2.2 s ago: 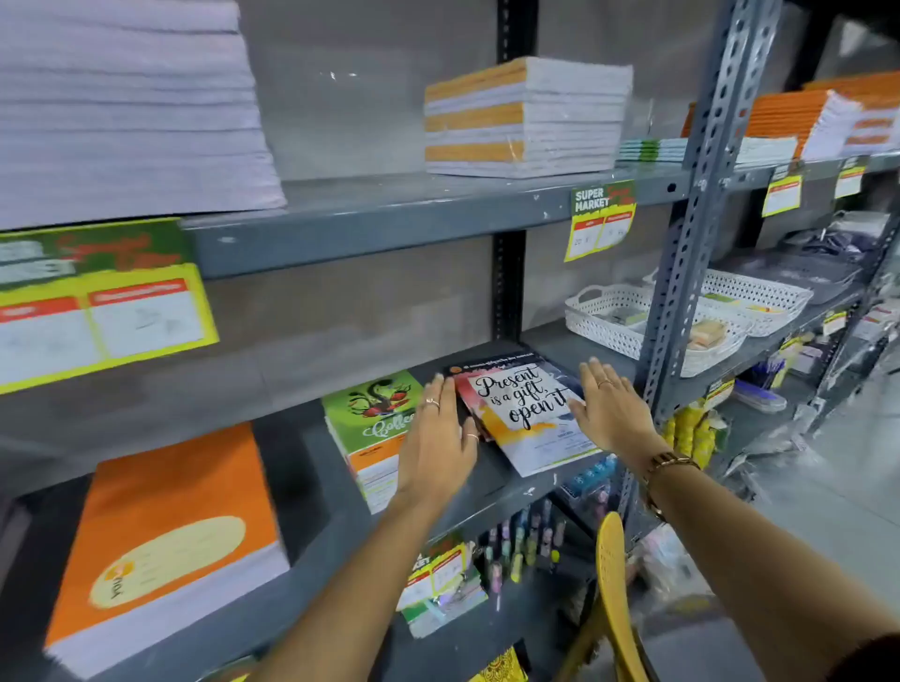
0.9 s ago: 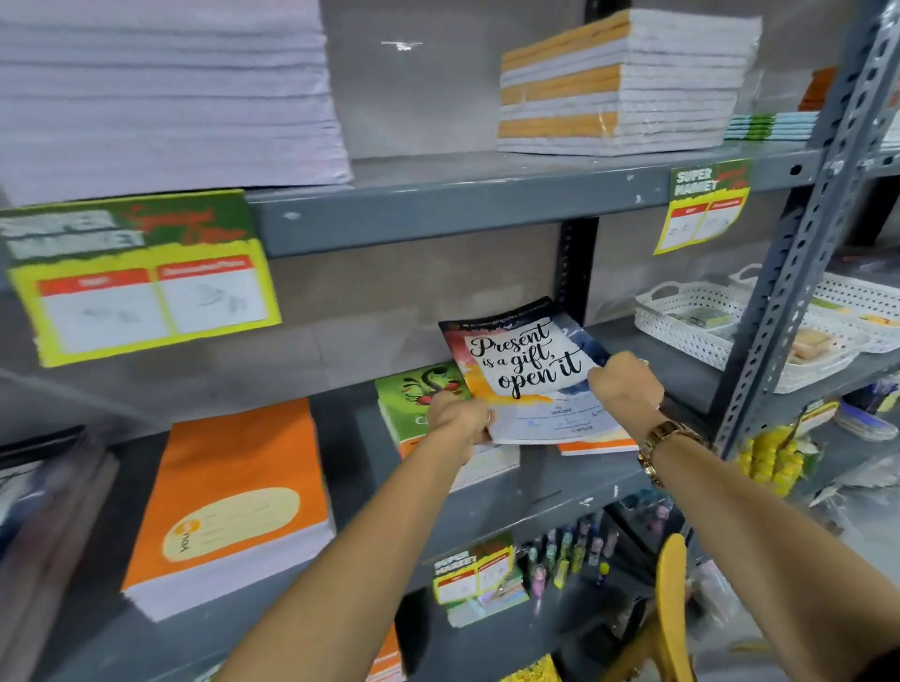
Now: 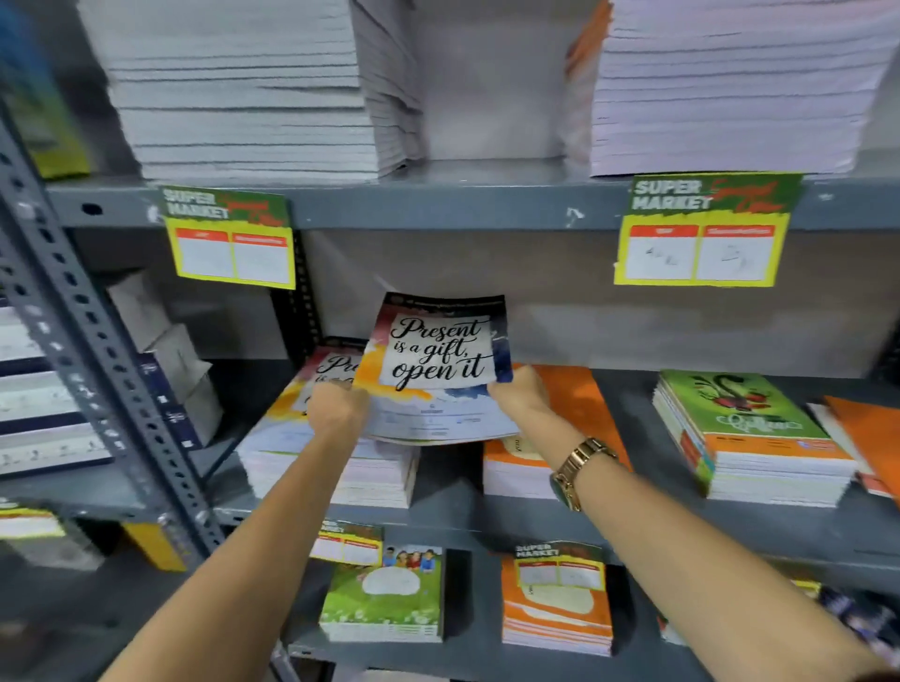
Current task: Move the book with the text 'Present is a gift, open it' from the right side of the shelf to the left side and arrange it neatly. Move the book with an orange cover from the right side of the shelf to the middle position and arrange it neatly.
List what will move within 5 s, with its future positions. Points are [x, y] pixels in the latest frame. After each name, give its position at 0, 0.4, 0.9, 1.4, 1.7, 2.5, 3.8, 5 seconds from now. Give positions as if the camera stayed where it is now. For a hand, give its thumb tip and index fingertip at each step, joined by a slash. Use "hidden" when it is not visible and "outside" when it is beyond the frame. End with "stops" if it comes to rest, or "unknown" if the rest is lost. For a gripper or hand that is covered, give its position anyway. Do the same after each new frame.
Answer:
'Present is a gift, open it' book: [436, 367] [356, 386] stops
orange-cover book: [872, 439] [872, 439] [872, 439] [872, 439] [872, 439] outside [705, 372] [532, 409]
left hand: [347, 402]/[356, 401] [255, 409]/[277, 407] [292, 407]/[305, 388] [513, 347]/[512, 339] [680, 362]/[671, 349] outside/[894, 479] [656, 411]/[670, 400] [579, 407]/[576, 387]
right hand: [493, 387]/[498, 392] [405, 415]/[410, 408] [436, 393]/[441, 370] [659, 401]/[666, 359] [835, 422]/[856, 380] outside [780, 394]/[800, 386] [690, 397]/[695, 377]

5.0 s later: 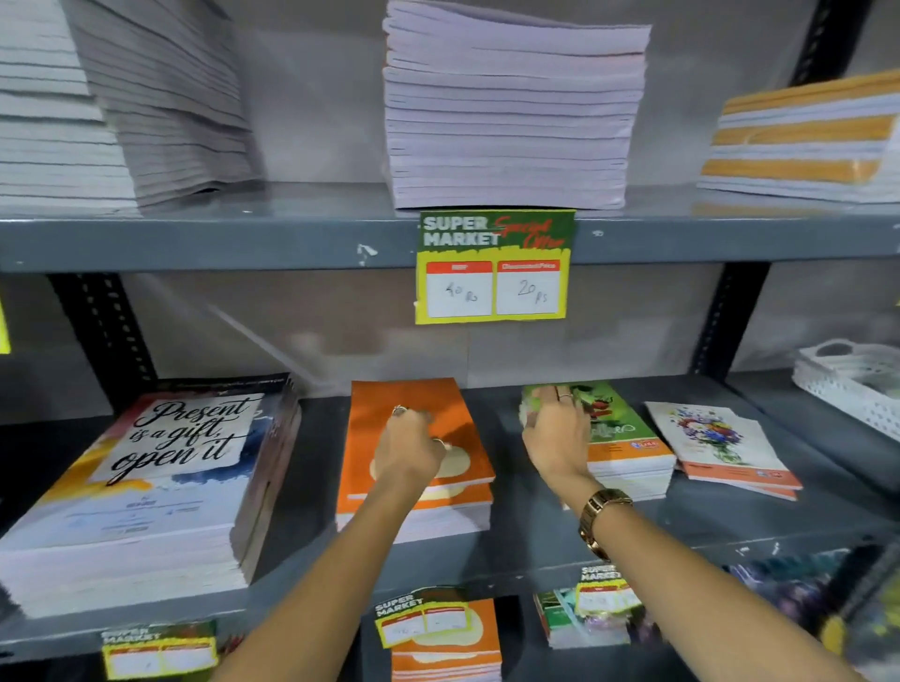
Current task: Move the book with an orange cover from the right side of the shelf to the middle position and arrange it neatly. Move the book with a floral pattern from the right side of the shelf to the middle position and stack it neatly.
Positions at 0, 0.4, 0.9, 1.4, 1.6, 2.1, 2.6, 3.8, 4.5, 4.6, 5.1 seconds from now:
floral-cover book: [714, 439] [714, 439] [714, 439] [712, 439] [712, 440] [730, 423] [744, 397] [600, 419] stops
floral-cover book: [771, 488] [771, 488] [771, 488] [771, 488] [771, 488] [771, 488] [771, 488] [771, 488] [710, 448] stops
left hand: [431, 439]/[429, 417] [570, 431]/[578, 416] [689, 437]/[692, 426] [737, 491]/[698, 447] [751, 500]/[698, 447] [741, 525]/[713, 468] [670, 569]/[649, 509] [620, 565]/[602, 512] [685, 538]/[685, 502] [692, 535]/[693, 500] [695, 537]/[695, 501]
right hand: [535, 414]/[539, 393] [695, 428]/[697, 410] [785, 471]/[799, 464] [757, 462]/[793, 478] [751, 463]/[781, 478] [804, 433]/[803, 449] [839, 414]/[825, 421] [693, 419]/[692, 432] [749, 472]/[797, 480] [740, 474]/[787, 484] [734, 463]/[757, 478]

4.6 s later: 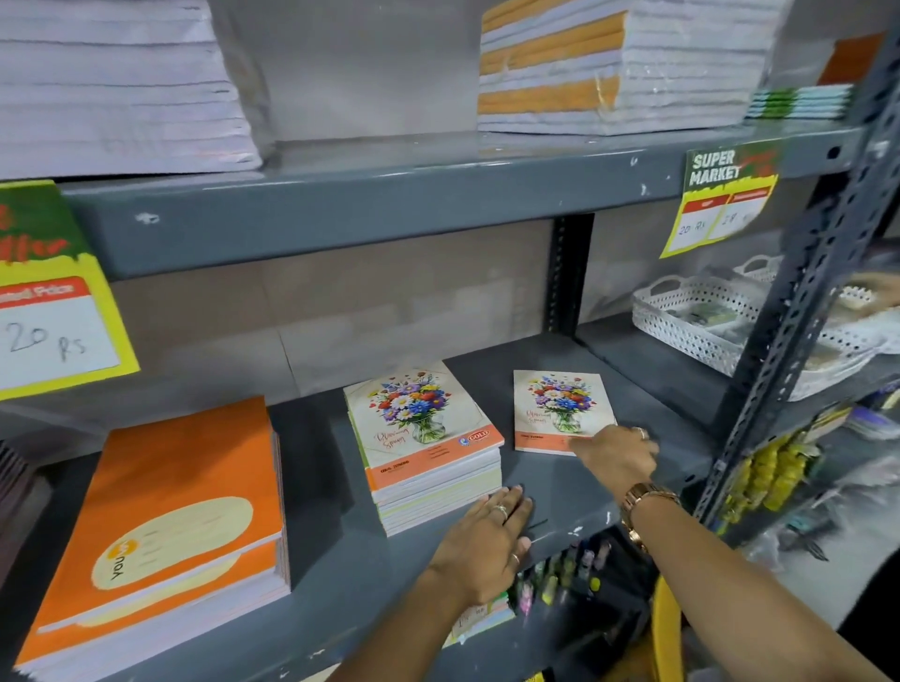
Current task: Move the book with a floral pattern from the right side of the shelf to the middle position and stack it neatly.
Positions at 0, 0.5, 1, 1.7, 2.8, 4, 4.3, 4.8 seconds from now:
floral-cover book: [562, 411] [564, 406] [559, 348] [423, 407] [415, 410] stops
left hand: [524, 530]/[529, 487] [529, 531]/[531, 487] [503, 545]/[512, 501] [408, 592]/[423, 539] [382, 496]/[372, 451] [388, 491]/[364, 443] stops
right hand: [576, 442]/[621, 441] [573, 430]/[597, 439] [612, 365]/[614, 353] [480, 407]/[478, 403] [501, 420]/[492, 415] [497, 440]/[474, 437] [497, 440]/[472, 431] [495, 437]/[485, 410]

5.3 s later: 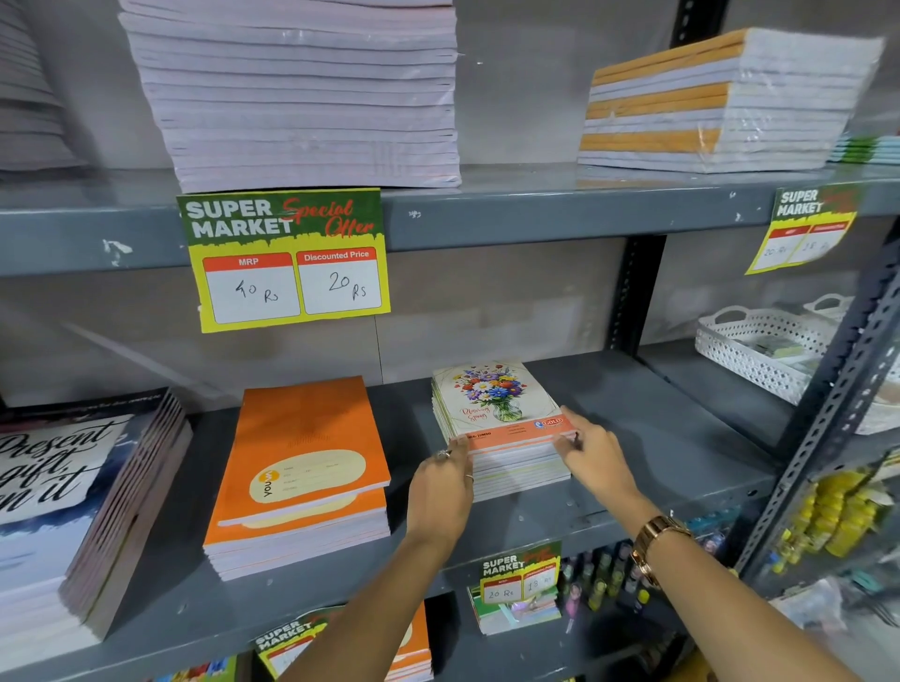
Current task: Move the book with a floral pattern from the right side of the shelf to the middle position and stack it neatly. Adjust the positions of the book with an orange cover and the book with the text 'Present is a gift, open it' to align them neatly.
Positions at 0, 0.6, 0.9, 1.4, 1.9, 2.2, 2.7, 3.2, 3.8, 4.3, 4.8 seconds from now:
left hand: [471, 460]/[462, 425] [483, 457]/[470, 418] [476, 461]/[481, 414] [478, 459]/[480, 413] [479, 461]/[480, 416] [420, 432]/[406, 392] [287, 479]/[274, 438] [291, 518]/[271, 469] [280, 520]/[267, 473] stops
right hand: [562, 438]/[564, 407] [553, 438]/[548, 400] [547, 436]/[538, 404] [546, 439]/[537, 408] [541, 436]/[538, 405] [493, 440]/[499, 397] [365, 470]/[364, 421] [321, 507]/[325, 459] [321, 509]/[320, 472] [326, 513]/[321, 471] [329, 517]/[323, 476]

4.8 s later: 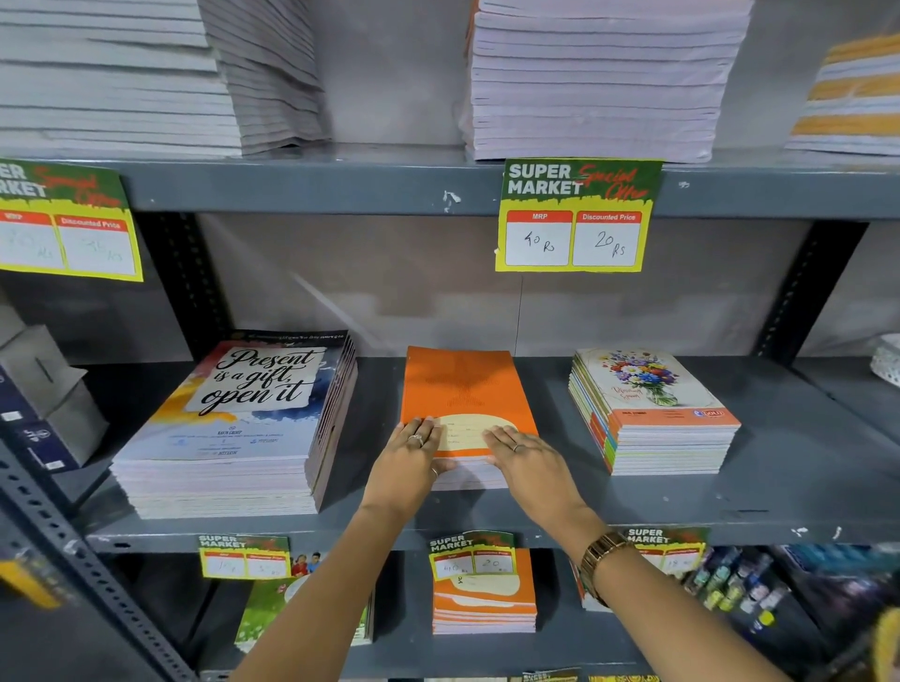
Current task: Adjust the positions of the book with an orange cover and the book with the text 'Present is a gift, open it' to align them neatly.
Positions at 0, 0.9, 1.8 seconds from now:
'Present is a gift, open it' book: [246, 395] [246, 395] [276, 395]
left hand: [451, 454]/[437, 412] [291, 451]/[277, 401] [156, 468]/[189, 415]
right hand: [489, 458]/[483, 423] [353, 469]/[351, 403] [254, 459]/[259, 416]

